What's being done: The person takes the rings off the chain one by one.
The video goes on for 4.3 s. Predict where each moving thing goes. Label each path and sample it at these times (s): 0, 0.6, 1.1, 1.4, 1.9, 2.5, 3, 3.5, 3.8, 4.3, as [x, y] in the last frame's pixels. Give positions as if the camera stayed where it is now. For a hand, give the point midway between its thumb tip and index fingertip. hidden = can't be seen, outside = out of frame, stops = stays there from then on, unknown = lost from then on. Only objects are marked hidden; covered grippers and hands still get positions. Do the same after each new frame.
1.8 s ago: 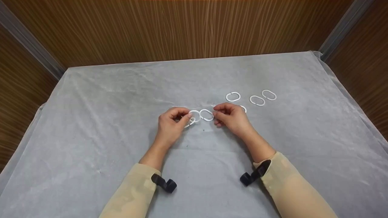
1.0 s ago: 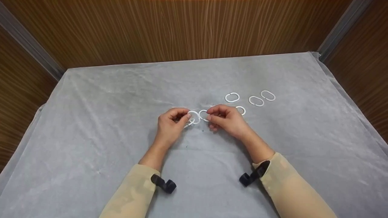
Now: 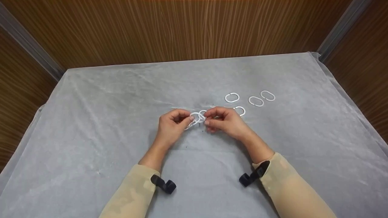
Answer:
white plastic ring: [197, 117] [198, 118] [198, 118] [199, 117] [202, 113] stops
left hand: [196, 115] [197, 116] [197, 116] [198, 116] [197, 115] [201, 121] [200, 123] [200, 124] [199, 124] [198, 120]

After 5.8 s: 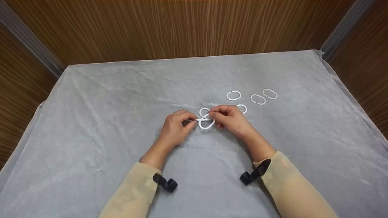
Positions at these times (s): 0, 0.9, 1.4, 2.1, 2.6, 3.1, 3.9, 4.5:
chain of white plastic rings: [199, 120] [200, 121] [199, 121] [199, 121] [198, 121] [198, 121] [193, 115] [193, 115]
left hand: [200, 119] [202, 120] [201, 119] [201, 119] [201, 120] [201, 119] [194, 111] [195, 111]

